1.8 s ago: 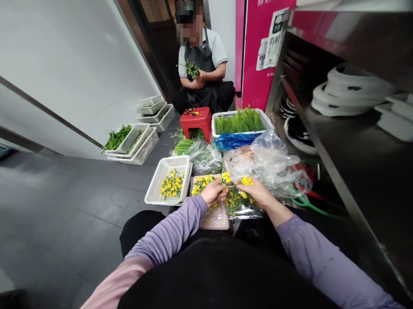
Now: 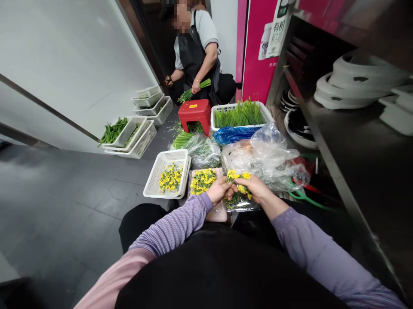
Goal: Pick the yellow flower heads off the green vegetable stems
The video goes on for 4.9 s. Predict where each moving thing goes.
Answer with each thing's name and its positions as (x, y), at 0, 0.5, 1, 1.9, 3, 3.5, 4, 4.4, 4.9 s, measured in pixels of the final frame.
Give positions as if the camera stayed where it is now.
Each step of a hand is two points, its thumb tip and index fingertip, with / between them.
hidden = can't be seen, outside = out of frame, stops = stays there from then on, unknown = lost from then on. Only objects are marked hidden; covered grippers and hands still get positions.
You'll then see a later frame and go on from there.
left hand: (236, 183)/(235, 184) (235, 184)/(234, 183) (236, 183)/(233, 185) (237, 184)/(237, 185) (238, 185)/(240, 188) (238, 185)/(237, 188) (235, 188)/(237, 192) (231, 183)/(238, 193) (239, 180)/(240, 184)
right hand: (235, 180)/(236, 185) (237, 176)/(237, 176) (238, 175)/(239, 175) (237, 177)/(237, 182) (238, 179)/(238, 181) (237, 178)/(237, 180) (240, 183)/(234, 179) (238, 185)/(233, 180) (241, 178)/(242, 180)

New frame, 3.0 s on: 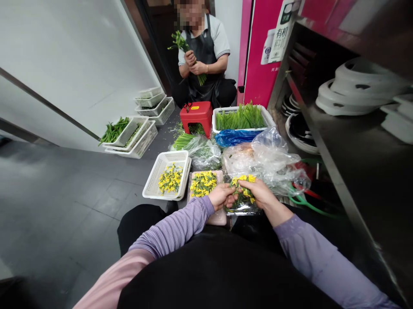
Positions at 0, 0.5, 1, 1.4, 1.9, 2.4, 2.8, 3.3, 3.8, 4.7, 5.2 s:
bunch of yellow-flowered green stems: (246, 187) (245, 188) (242, 184) (239, 185) (249, 186) (248, 186) (248, 188) (251, 186) (253, 183) (231, 188) (242, 186)
left hand: (239, 188)/(241, 192) (239, 188)/(238, 191) (236, 192)/(237, 195) (232, 186)/(239, 196) (240, 183)/(241, 188) (242, 184)/(238, 188) (240, 188)/(238, 190) (239, 188)/(242, 195) (209, 203)/(210, 204) (225, 188)/(218, 190) (235, 186)/(231, 189)
right hand: (239, 182)/(239, 184) (238, 181)/(238, 183) (241, 187)/(235, 182) (239, 188)/(234, 183) (242, 181)/(243, 183) (242, 180)/(241, 181) (240, 184)/(240, 181) (242, 181)/(244, 182) (246, 177)/(246, 174) (225, 192)/(226, 190) (234, 181)/(235, 184)

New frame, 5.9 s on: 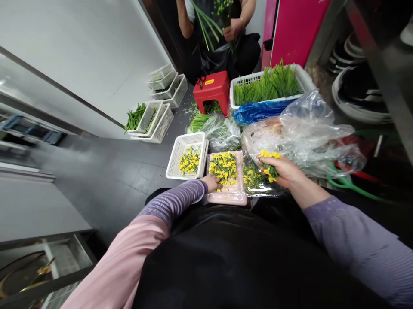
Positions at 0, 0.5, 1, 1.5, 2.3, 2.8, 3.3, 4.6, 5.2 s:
bunch of yellow-flowered green stems: (269, 166) (266, 167) (257, 168) (260, 165) (261, 164) (261, 168) (265, 165) (256, 165) (260, 166)
left hand: (216, 187)/(220, 187) (227, 174)/(224, 176) (251, 162)/(249, 163) (246, 155)/(245, 157) (254, 165)/(249, 167) (250, 154)/(253, 159) (252, 158)/(252, 163) (250, 153)/(256, 155) (256, 164)/(246, 166)
right hand: (260, 159)/(258, 157) (257, 160)/(258, 161) (250, 167)/(249, 164) (253, 165)/(252, 162) (256, 170)/(254, 167) (255, 167)/(251, 164) (258, 160)/(257, 160) (248, 169)/(249, 165) (257, 171)/(258, 170)

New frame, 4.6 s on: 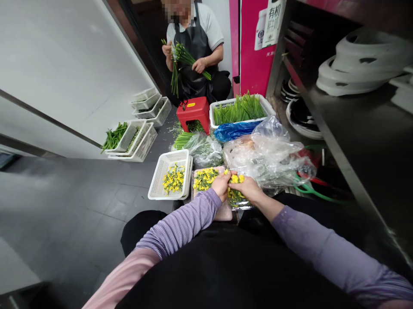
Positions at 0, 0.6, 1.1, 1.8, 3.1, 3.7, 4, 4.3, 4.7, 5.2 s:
bunch of yellow-flowered green stems: (236, 180) (240, 181) (247, 177) (250, 177) (247, 182) (246, 180) (247, 178) (248, 177) (245, 176) (245, 175)
left hand: (231, 170)/(236, 171) (236, 179)/(227, 182) (235, 181)/(233, 185) (239, 182)/(240, 185) (210, 196)/(207, 195) (234, 182)/(234, 183) (235, 178)/(236, 178) (231, 173)/(231, 172) (231, 170)/(229, 168) (239, 176)/(235, 178)
right hand: (229, 185)/(231, 181) (237, 186)/(239, 185) (242, 182)/(243, 182) (242, 173)/(243, 173) (238, 177)/(239, 177) (238, 173)/(239, 174) (240, 169)/(241, 171) (241, 170)/(242, 172) (237, 178)/(238, 174) (240, 181)/(240, 178)

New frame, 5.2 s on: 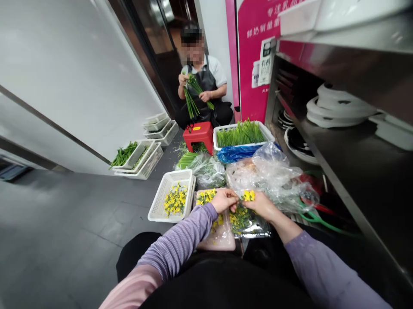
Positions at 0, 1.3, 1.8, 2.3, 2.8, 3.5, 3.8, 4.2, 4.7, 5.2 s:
bunch of yellow-flowered green stems: (248, 197) (185, 206) (167, 199) hidden hidden hidden hidden hidden hidden hidden
small bunch of yellow flower sprigs: hidden hidden hidden hidden hidden hidden (221, 230) (220, 234) (241, 243) (228, 242)
left hand: (242, 198)/(238, 200) (207, 237)/(215, 235) unknown
right hand: (244, 203)/(243, 200) (179, 202)/(179, 204) (169, 191)/(172, 191) (222, 216)/(221, 214) (233, 249)/(228, 243) (229, 235)/(228, 234) (219, 233)/(219, 231) (218, 239)/(219, 239) (239, 237)/(238, 233) (220, 232)/(224, 234)

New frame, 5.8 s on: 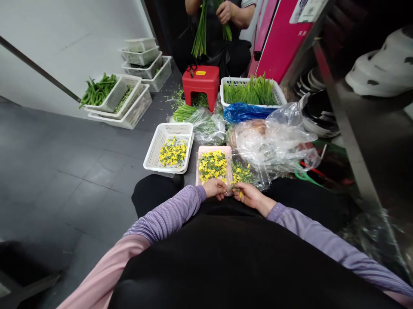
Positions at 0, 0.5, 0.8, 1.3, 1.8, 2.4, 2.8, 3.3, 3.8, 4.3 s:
small bunch of yellow flower sprigs: (239, 192) (241, 190) (241, 191) (235, 178) (237, 175) (241, 182) (243, 185) (237, 184) (242, 177) (243, 179)
left hand: (225, 191)/(228, 191) (225, 177)/(222, 171) (223, 177)/(222, 174) (229, 182)/(228, 181) (230, 182)/(230, 186) (225, 174)/(223, 177) (225, 174)/(223, 174) (226, 182)/(226, 185) (215, 185)/(214, 188) (223, 179)/(221, 179)
right hand: (234, 187)/(235, 187) (239, 188)/(237, 186) (239, 188)/(238, 186) (230, 178)/(233, 179) (232, 176)/(235, 177) (239, 176)/(239, 176) (238, 179)/(240, 179) (231, 178)/(233, 180) (238, 176)/(237, 173) (239, 174)/(241, 176)

